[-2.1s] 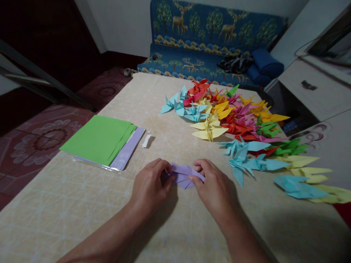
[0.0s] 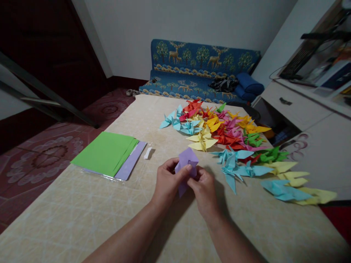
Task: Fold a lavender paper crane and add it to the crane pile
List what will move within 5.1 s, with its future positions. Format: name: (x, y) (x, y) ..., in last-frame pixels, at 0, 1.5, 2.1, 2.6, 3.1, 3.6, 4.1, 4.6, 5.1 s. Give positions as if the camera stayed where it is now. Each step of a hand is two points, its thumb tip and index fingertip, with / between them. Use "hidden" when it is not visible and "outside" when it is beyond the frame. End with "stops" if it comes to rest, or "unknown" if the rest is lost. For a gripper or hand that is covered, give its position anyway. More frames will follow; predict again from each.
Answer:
partly folded lavender paper: (187, 167) (193, 184) (189, 169) (188, 171) (192, 167) (195, 166) (188, 165) (190, 169) (188, 168)
left hand: (189, 163)/(186, 165) (198, 185)/(191, 181) (191, 168)/(183, 170) (183, 162)/(184, 174) (196, 175)/(186, 171) (193, 173)/(186, 169) (180, 162)/(175, 157) (186, 165)/(183, 162) (182, 162)/(182, 162)
right hand: (183, 175)/(185, 171) (193, 170)/(196, 177) (191, 168)/(192, 171) (193, 168)/(195, 177) (193, 167)/(194, 172) (203, 164)/(198, 173) (198, 168)/(195, 172) (198, 166)/(197, 170) unknown

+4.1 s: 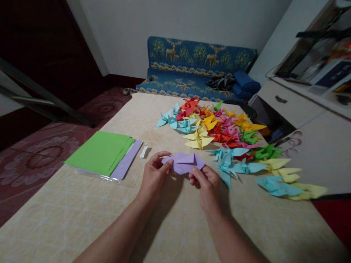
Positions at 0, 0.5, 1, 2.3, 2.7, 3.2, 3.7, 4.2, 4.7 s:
partly folded lavender paper: (184, 163) (186, 167) (184, 167) (186, 170) (180, 163) stops
left hand: (176, 160)/(171, 156) (181, 163)/(179, 161) (178, 160)/(178, 160) (182, 165)/(182, 159) (176, 161)/(175, 155) stops

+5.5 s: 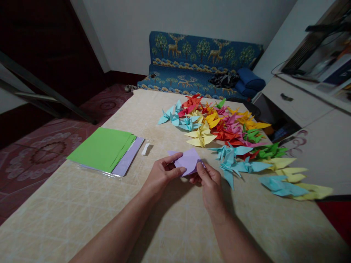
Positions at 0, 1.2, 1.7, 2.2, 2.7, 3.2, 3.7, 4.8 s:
partly folded lavender paper: (187, 162) (188, 173) (188, 175) (186, 173) (188, 179) (191, 175) (197, 176) (195, 174)
left hand: (188, 168)/(183, 154) (184, 163)/(187, 158) (183, 162)/(182, 152) (182, 163)/(183, 160) (184, 163)/(187, 167) (186, 164)/(188, 159) (191, 169)/(192, 159) (190, 168)/(192, 161)
right hand: (197, 163)/(191, 168) (191, 176)/(185, 169) (190, 175)/(189, 171) (193, 172)/(190, 165) (195, 166)/(191, 167) (193, 175)/(192, 163) (196, 173)/(192, 165) (198, 167)/(198, 165)

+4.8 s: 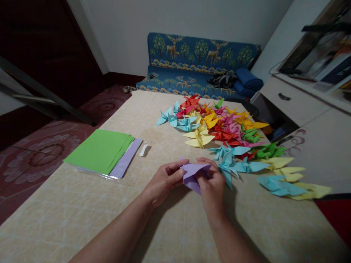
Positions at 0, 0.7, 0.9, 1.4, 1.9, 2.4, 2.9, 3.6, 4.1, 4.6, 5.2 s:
left hand: (187, 169)/(190, 162) (188, 173)/(189, 164) (188, 172)/(189, 165) (194, 180)/(192, 165) (192, 179)/(193, 163) (192, 179)/(192, 164) (191, 178)/(193, 163) (190, 174)/(195, 167) (192, 176)/(195, 167) (193, 176)/(196, 170) (188, 173)/(194, 172)
right hand: (196, 167)/(196, 166) (194, 169)/(191, 168) (193, 170)/(190, 169) (192, 176)/(189, 170) (192, 176)/(191, 170) (190, 175)/(190, 170) (192, 168)/(192, 169) (188, 174)/(188, 168) (189, 177)/(188, 169) (188, 175)/(188, 168) (188, 173)/(189, 169)

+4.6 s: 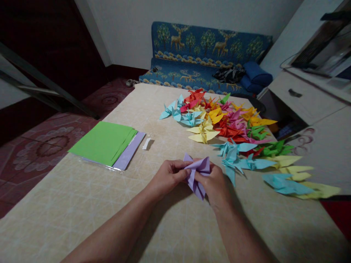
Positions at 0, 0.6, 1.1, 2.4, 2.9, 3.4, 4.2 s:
partly folded lavender paper: (196, 174) (193, 170) (194, 168) (191, 155) (190, 156) (188, 159) (182, 155)
left hand: (196, 171)/(200, 165) (191, 167)/(198, 166) (192, 169)/(199, 163) (186, 157)/(188, 165) (190, 160)/(191, 164) (189, 160)/(188, 162) (182, 155)/(183, 158)
right hand: (191, 170)/(192, 163) (191, 168)/(192, 164) (190, 171)/(191, 161) (188, 163)/(184, 163) (190, 165)/(184, 170) (185, 168)/(181, 169) (187, 165)/(186, 169)

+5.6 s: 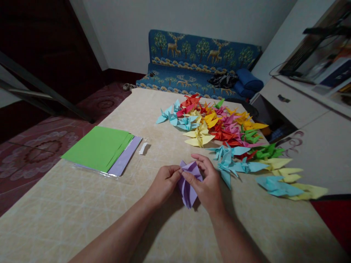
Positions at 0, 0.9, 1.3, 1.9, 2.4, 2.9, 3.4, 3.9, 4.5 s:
partly folded lavender paper: (189, 184) (190, 184) (188, 174) (191, 169) (191, 169) (190, 172) (191, 180) (190, 188) (188, 192)
left hand: (188, 171)/(186, 183) (187, 177)/(189, 180) (185, 168)/(189, 167) (189, 173)/(194, 169) (190, 176)/(196, 173) (193, 175)/(196, 172) (192, 172)/(190, 183) (192, 175)/(181, 189) (191, 176)/(182, 188)
right hand: (185, 171)/(192, 156) (190, 171)/(191, 167) (197, 168)/(196, 169) (187, 170)/(187, 175) (185, 173)/(185, 178) (189, 172)/(187, 173) (192, 171)/(196, 157) (193, 165)/(189, 170) (191, 172)/(187, 169)

